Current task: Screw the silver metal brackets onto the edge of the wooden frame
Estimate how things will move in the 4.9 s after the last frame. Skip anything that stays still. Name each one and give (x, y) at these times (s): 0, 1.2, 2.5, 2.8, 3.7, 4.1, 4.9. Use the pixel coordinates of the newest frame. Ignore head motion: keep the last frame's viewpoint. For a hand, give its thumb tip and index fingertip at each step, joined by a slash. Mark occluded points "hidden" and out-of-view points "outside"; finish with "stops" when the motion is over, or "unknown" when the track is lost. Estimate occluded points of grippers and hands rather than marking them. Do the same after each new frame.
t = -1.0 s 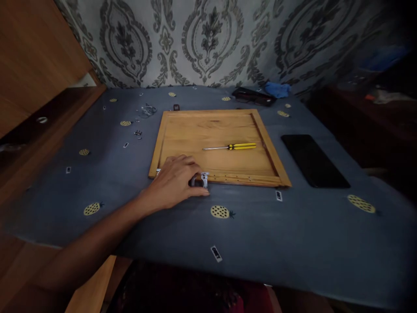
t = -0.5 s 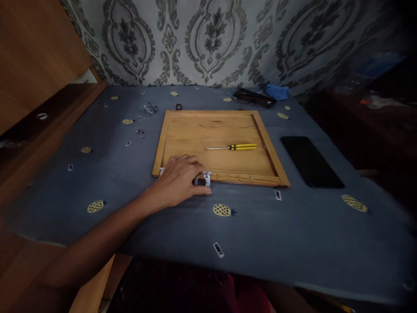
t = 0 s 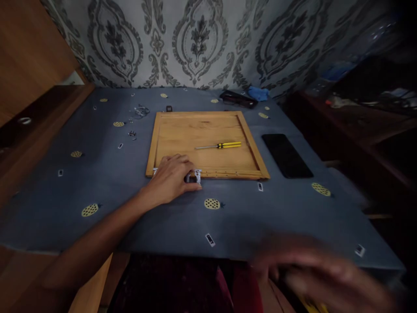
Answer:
yellow and black screwdriver: (223, 145) (247, 143) (215, 150) (215, 151) (227, 143) (224, 148) (211, 149)
right hand: (272, 239)/(257, 233) (257, 134)/(259, 133) (212, 149)/(214, 137) (208, 152)/(216, 144) (224, 140)/(230, 138) (221, 143)/(228, 143) (204, 156)/(209, 146)

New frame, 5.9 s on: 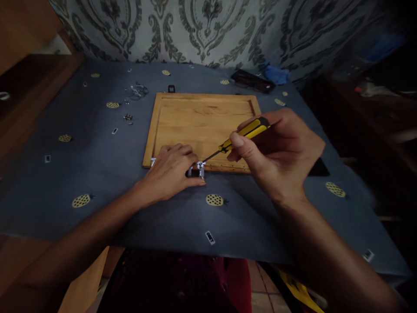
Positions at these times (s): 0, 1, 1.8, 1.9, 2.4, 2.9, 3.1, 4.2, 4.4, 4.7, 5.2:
yellow and black screwdriver: (238, 139) (229, 144) (228, 142) (235, 140) (237, 140) (227, 138) (226, 136) (238, 139) (236, 139) (229, 138) (224, 138)
right hand: (221, 142)/(244, 137) (218, 151)/(220, 134) (210, 148)/(229, 142) (216, 140)/(237, 139) (218, 142)/(241, 141) (213, 146)/(219, 130) (205, 147)/(226, 135) (230, 130)/(251, 133) (226, 134)/(250, 133) (223, 138)/(227, 123) (214, 142)/(218, 123)

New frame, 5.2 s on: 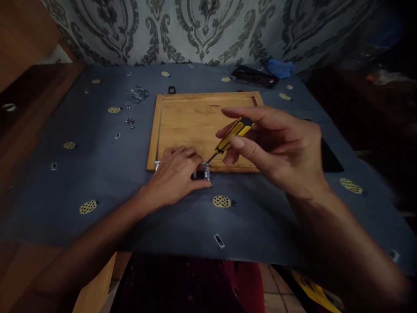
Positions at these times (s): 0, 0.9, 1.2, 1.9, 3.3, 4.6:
yellow and black screwdriver: (230, 139) (239, 139) (235, 142) (250, 137) (248, 142) (251, 148)
right hand: (220, 144)/(223, 124) (220, 142)/(243, 134) (219, 149)/(235, 130) (230, 140)/(260, 134) (240, 139)/(264, 132) (237, 145)/(254, 135)

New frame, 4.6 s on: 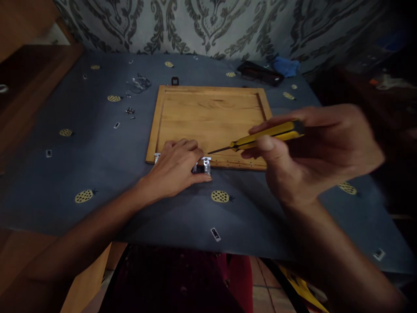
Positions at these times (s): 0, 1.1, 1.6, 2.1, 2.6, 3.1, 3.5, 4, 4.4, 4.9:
yellow and black screwdriver: (258, 139) (239, 140) (246, 139) (247, 137) (242, 141) (244, 142) (255, 137) (244, 141) (239, 139) (265, 134)
right hand: (244, 136)/(262, 126) (228, 148)/(235, 127) (235, 139)/(258, 133) (231, 141)/(252, 132) (229, 143)/(244, 135) (224, 142)/(242, 140) (248, 128)/(259, 135) (228, 140)/(242, 138) (228, 143)/(239, 134) (260, 129)/(272, 125)

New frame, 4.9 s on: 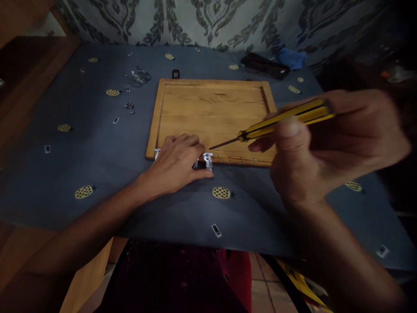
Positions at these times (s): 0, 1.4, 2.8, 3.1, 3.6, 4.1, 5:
yellow and black screwdriver: (274, 125) (246, 132) (251, 129) (250, 131) (249, 132) (245, 132) (244, 130)
right hand: (268, 120)/(282, 116) (231, 137)/(249, 109) (244, 126)/(259, 101) (245, 126)/(257, 107) (237, 131)/(252, 106) (233, 138)/(245, 108) (226, 136)/(236, 127)

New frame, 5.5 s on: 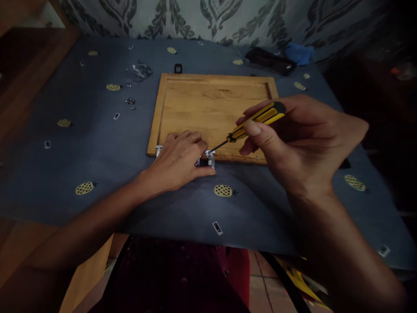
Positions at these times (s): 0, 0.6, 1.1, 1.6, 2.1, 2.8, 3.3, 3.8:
left hand: (212, 170)/(203, 157) (212, 170)/(204, 156) (213, 171)/(203, 156) (213, 171)/(203, 155) (212, 171)/(203, 156) (213, 171)/(203, 157) (213, 172)/(204, 155) (192, 141)/(188, 140)
right hand: (239, 122)/(242, 125) (236, 124)/(239, 117) (236, 119)/(236, 117) (235, 121)/(233, 116) (251, 120)/(254, 113) (244, 124)/(248, 118) (242, 121)/(240, 123) (242, 122)/(239, 123)

